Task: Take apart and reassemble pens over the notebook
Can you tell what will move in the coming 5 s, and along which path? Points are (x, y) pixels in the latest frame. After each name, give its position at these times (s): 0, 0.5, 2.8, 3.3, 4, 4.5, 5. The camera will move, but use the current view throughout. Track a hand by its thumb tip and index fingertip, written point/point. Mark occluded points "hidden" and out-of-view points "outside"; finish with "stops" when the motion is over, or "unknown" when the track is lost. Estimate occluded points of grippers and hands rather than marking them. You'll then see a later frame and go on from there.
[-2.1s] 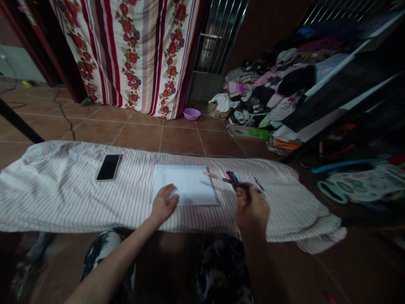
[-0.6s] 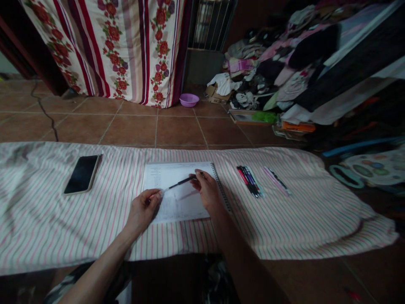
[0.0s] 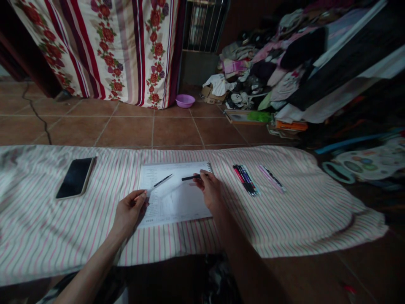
black pen barrel: (191, 177) (183, 183) (198, 177) (195, 184) (182, 188) (178, 183) (178, 183)
thin pen ink refill: (160, 182) (164, 182) (165, 183) (164, 182) (168, 184) (176, 183) (183, 184)
clear pink pen top with clip: (146, 194) (150, 192) (151, 191) (151, 192) (154, 193) (160, 195) (169, 198)
left hand: (148, 194)/(147, 193) (151, 193)/(150, 191) (152, 192)/(150, 190) (151, 193)/(150, 191) (155, 195)/(155, 192) (163, 196)/(163, 193) (172, 199)/(172, 197)
right hand: (200, 172)/(201, 171) (192, 179)/(192, 176) (197, 176)/(195, 172) (194, 176)/(193, 183) (186, 186)/(184, 186) (177, 187)/(176, 193) (175, 189)/(175, 196)

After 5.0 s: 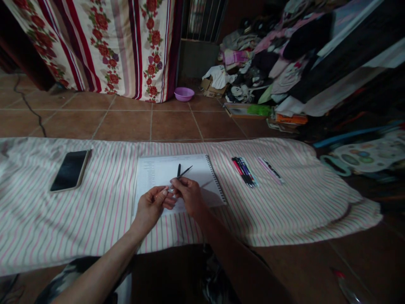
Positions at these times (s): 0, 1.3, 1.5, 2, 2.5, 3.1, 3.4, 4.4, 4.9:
thin pen ink refill: (181, 175) (183, 166) (178, 166) (152, 165) (135, 165) (133, 168) (135, 167) (131, 168) (132, 164)
clear pink pen top with clip: (167, 189) (165, 180) (163, 181) (161, 184) (156, 180) stops
left hand: (169, 190)/(170, 189) (166, 186)/(165, 182) (166, 185)/(165, 182) (158, 180)/(162, 178) (153, 178)/(154, 174) (153, 178)/(154, 175) (153, 178)/(156, 175) (154, 179)/(156, 176) (151, 178)/(154, 174)
right hand: (172, 180)/(173, 187) (175, 171)/(172, 176) (166, 177)/(166, 175) (160, 183)/(160, 176) (162, 180)/(158, 186) (161, 180)/(157, 189) stops

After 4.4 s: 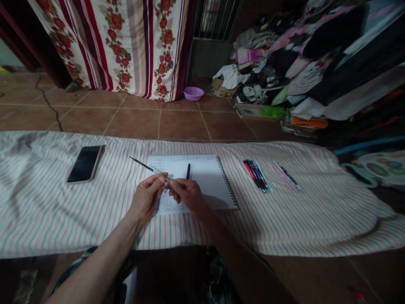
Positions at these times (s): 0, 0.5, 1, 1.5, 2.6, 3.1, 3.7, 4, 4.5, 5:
thin pen ink refill: (143, 165) (145, 161) (150, 163) (183, 169) (192, 169) (192, 169) (195, 167) (198, 167) (194, 169) (192, 172)
clear pink pen top with clip: (165, 177) (165, 178) (163, 183) (168, 190) (175, 184) (177, 185) (176, 186) (172, 185) (172, 185) (173, 181)
left hand: (166, 178)/(167, 175) (163, 176)/(165, 172) (159, 174)/(162, 177) (172, 183)/(173, 185) (175, 188)/(177, 184) (178, 187)/(179, 192) (180, 188)/(181, 194) (174, 187)/(175, 187) (176, 187)/(176, 186) (175, 183)/(176, 181)
right hand: (170, 180)/(166, 189) (171, 180)/(167, 190) (178, 173)/(171, 184) (177, 175)/(176, 179) (181, 174)/(180, 179) (181, 175)/(181, 181) (186, 171)/(184, 175) (190, 174)/(189, 175) (192, 180)/(194, 175) (189, 181)/(193, 174)

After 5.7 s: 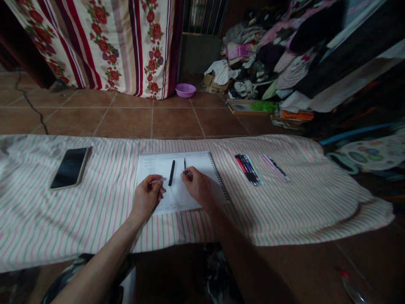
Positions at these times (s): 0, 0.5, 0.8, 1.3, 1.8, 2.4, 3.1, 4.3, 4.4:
thin pen ink refill: (185, 167) (191, 165) (196, 164) (201, 171) stops
clear pink pen top with clip: (159, 181) (158, 181) (152, 183) (151, 183) (152, 182) (156, 181) (155, 184) (156, 180) (157, 180)
left hand: (162, 180)/(163, 178) (158, 184)/(160, 181) (154, 185)/(155, 182) (152, 185)/(154, 182) (152, 184)/(153, 181) (154, 181)/(158, 182) (151, 182)/(154, 184) (158, 184)/(159, 176) (158, 184)/(159, 176)
right hand: (183, 175)/(184, 174) (181, 174)/(181, 174) (187, 170)/(186, 171) (205, 166)/(202, 163) (200, 167)/(197, 163) (172, 179)/(169, 176) (162, 187)/(158, 187) (162, 179)/(159, 183) (162, 179)/(160, 183)

